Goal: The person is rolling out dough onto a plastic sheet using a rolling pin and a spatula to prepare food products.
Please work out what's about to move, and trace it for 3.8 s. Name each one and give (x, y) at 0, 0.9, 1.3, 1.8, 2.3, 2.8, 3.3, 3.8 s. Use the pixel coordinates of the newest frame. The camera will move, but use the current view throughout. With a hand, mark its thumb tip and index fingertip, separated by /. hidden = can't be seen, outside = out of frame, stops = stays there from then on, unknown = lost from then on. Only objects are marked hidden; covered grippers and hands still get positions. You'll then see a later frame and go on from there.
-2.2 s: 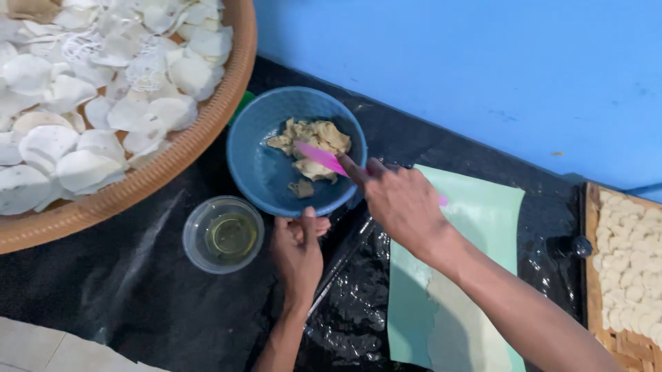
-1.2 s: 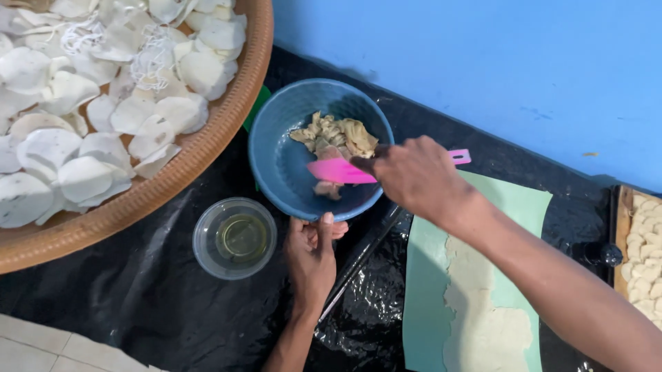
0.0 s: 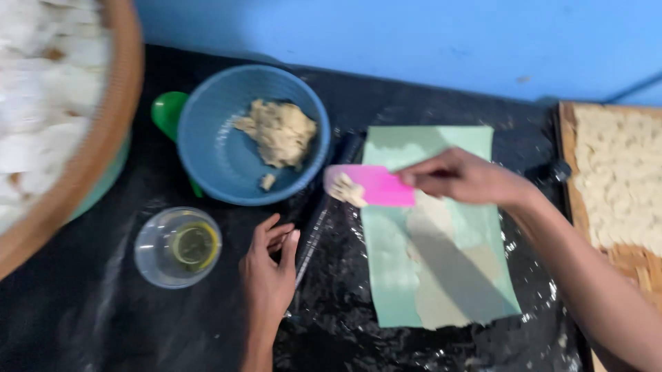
pink spatula: (405, 187) (447, 295) (522, 236) (534, 206) (596, 246) (584, 242) stops
black rolling pin: (316, 219) (334, 210) (363, 242) (409, 185) (421, 242) (419, 243) (418, 263) (424, 244)
small lump of dough: (346, 190) (405, 292) (405, 292) (405, 292) (405, 276) (406, 260) (406, 246) (403, 229)
left hand: (293, 233)/(278, 217) (324, 255)/(301, 230) (372, 298)/(340, 278) (403, 231)/(380, 210) (401, 257)/(409, 222) (407, 263)/(415, 222) (384, 285)/(398, 258) (404, 258)/(410, 223)
right hand: (411, 187)/(393, 181) (460, 304)/(445, 268) (502, 251)/(528, 248) (519, 217)/(535, 219) (582, 243)/(623, 225) (451, 236)/(472, 198) (465, 290)/(466, 252) (486, 259)/(484, 233)

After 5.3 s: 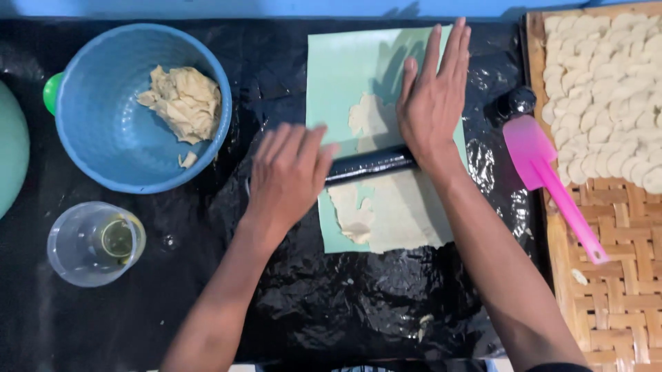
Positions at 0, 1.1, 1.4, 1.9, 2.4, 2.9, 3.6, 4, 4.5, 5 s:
black rolling pin: (354, 168) (368, 242) (369, 217) (369, 238) (372, 255) (388, 240) (388, 231) (388, 205) (384, 208) (378, 175)
left hand: (333, 149)/(322, 130) (352, 260)/(343, 219) (350, 205)/(336, 165) (349, 257)/(336, 219) (329, 273)/(337, 240) (363, 254)/(341, 215) (365, 238)/(337, 198) (366, 182)/(335, 138) (361, 194)/(335, 150) (339, 131)/(323, 106)
right hand: (411, 63)/(440, 25) (403, 220)/(414, 177) (403, 166)/(417, 125) (404, 230)/(426, 187) (417, 270)/(430, 231) (415, 235)/(423, 196) (411, 218)/(424, 177) (409, 161)/(423, 118) (402, 170)/(414, 130) (410, 78)/(433, 40)

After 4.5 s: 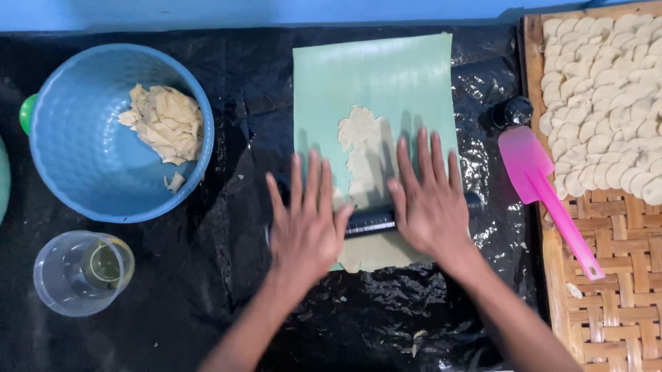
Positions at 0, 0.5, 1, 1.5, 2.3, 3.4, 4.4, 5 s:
black rolling pin: (374, 220) (368, 186) (380, 213) (393, 212) (389, 180) (387, 174) (379, 137) (372, 192)
left hand: (350, 206)/(323, 160) (326, 142)/(308, 116) (347, 236)/(346, 201) (361, 222)/(337, 179) (356, 157)/(329, 113) (359, 160)/(322, 113) (343, 100)/(309, 62) (338, 211)/(339, 177)
right hand: (393, 181)/(405, 138) (400, 83)/(423, 43) (411, 167)/(416, 137) (393, 187)/(405, 140) (384, 132)/(399, 85) (370, 161)/(377, 117) (370, 56)/(387, 17) (397, 133)/(407, 111)

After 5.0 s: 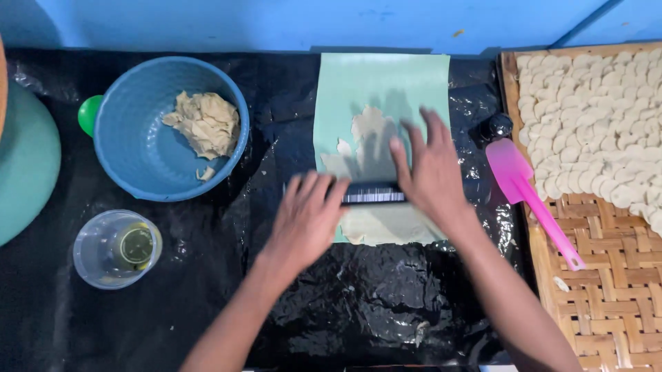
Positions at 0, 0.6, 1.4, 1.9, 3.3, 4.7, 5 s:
pink spatula: (528, 194) (528, 194) (528, 194) (531, 206) (431, 259) (420, 257) (418, 256)
black rolling pin: (374, 193) (387, 232) (389, 287) (395, 311) (341, 192) (333, 184) (337, 185)
small dough scrap: hidden hidden hidden hidden (350, 254) (363, 274) (363, 274)
left hand: (344, 210)/(346, 178) (359, 239)/(338, 196) (349, 314)/(334, 284) (355, 339)/(341, 305) (334, 247)/(306, 237) (331, 243)/(305, 241) (330, 242)/(306, 240)
right hand: (396, 141)/(405, 124) (388, 215)/(406, 175) (422, 323)/(431, 286) (543, 228)/(558, 221) (469, 279)/(428, 249) (441, 277)/(411, 245) (441, 275)/(407, 242)

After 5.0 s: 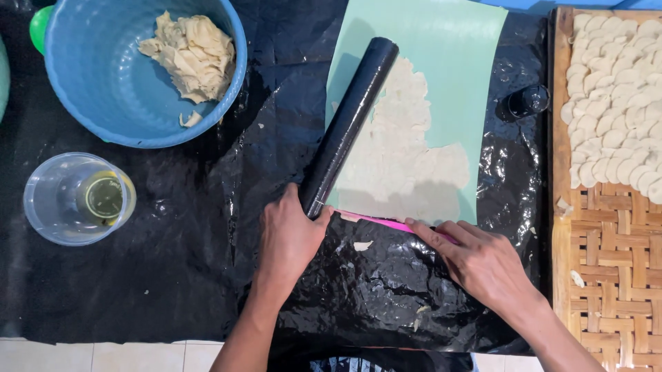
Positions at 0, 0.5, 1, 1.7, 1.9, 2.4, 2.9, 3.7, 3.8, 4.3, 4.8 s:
pink spatula: (424, 230) (427, 245) (431, 269) (413, 250) (401, 246) (399, 251) (403, 259) (415, 215) (409, 216) (496, 176) (482, 210)
black rolling pin: (342, 145) (338, 140) (333, 143) (314, 190) (290, 177) (317, 179) (279, 170) (316, 135) (302, 131) (326, 127) (362, 136)
small dough scrap: (362, 245) (362, 245) (357, 239) (339, 223) (324, 224) (330, 233) (324, 240) (335, 190) (335, 192) (348, 203) (348, 203)
left hand: (328, 208)/(302, 203) (328, 205)/(303, 202) (328, 209)/(297, 206) (315, 255)/(288, 253) (309, 261)/(298, 235) (325, 263)/(321, 232) (321, 260)/(312, 244) (335, 231)/(326, 205) (330, 232)/(326, 198) (328, 213)/(309, 198) (346, 210)/(336, 185)
right hand: (444, 252)/(414, 215) (453, 265)/(431, 231) (446, 284)/(435, 254) (428, 264)/(420, 238) (414, 261)/(404, 238) (412, 265)/(397, 240) (414, 268)/(399, 251) (431, 245)/(421, 204) (424, 242)/(415, 204) (498, 199)/(511, 204) (499, 238)/(504, 247)

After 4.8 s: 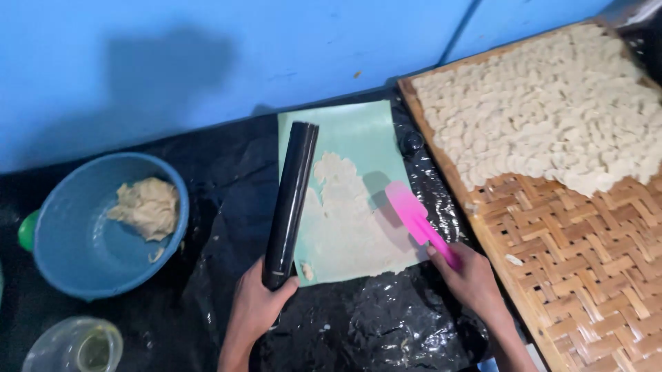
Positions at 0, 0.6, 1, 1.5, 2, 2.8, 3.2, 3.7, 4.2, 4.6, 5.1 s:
pink spatula: (427, 232) (481, 220) (495, 211) stops
black rolling pin: (288, 215) (304, 232) (323, 258) (324, 271) (324, 260) (377, 290) (375, 293) (378, 289) (375, 278) (349, 275) (343, 284)
left hand: (296, 277)/(283, 260) (282, 271)/(255, 247) (290, 288)/(273, 256) (305, 298)/(287, 257) (307, 277)/(277, 239) (343, 327)/(333, 292) (338, 330)/(328, 296) (336, 318)/(329, 288) (339, 305)/(334, 270) (323, 300)/(319, 268) (327, 308)/(313, 271)
right hand: (432, 250)/(443, 256) (481, 237)/(494, 234) (477, 233)/(496, 220) (336, 264)/(336, 226) (340, 249)/(346, 208) (386, 309)/(399, 272) (386, 311)/(398, 276) (386, 313)/(398, 278) (399, 291)/(402, 260) (381, 271)/(380, 252) (368, 280)/(362, 248)

